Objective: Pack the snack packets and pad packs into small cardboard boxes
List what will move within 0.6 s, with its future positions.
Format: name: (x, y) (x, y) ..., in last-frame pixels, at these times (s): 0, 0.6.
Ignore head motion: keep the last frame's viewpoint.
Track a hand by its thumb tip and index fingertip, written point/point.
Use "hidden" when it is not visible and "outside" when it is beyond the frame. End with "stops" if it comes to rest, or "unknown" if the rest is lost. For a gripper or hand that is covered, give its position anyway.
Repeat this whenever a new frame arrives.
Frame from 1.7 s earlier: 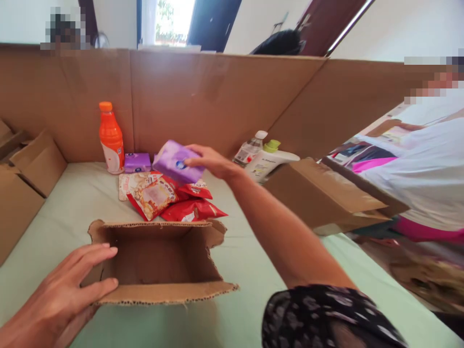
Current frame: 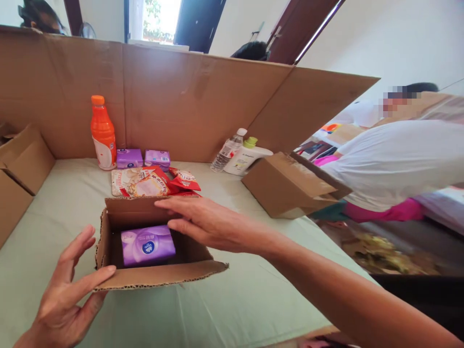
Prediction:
left hand: (96, 276)/(118, 269) (110, 269)/(126, 256)
right hand: (165, 225)/(150, 209) (217, 214)/(209, 206)

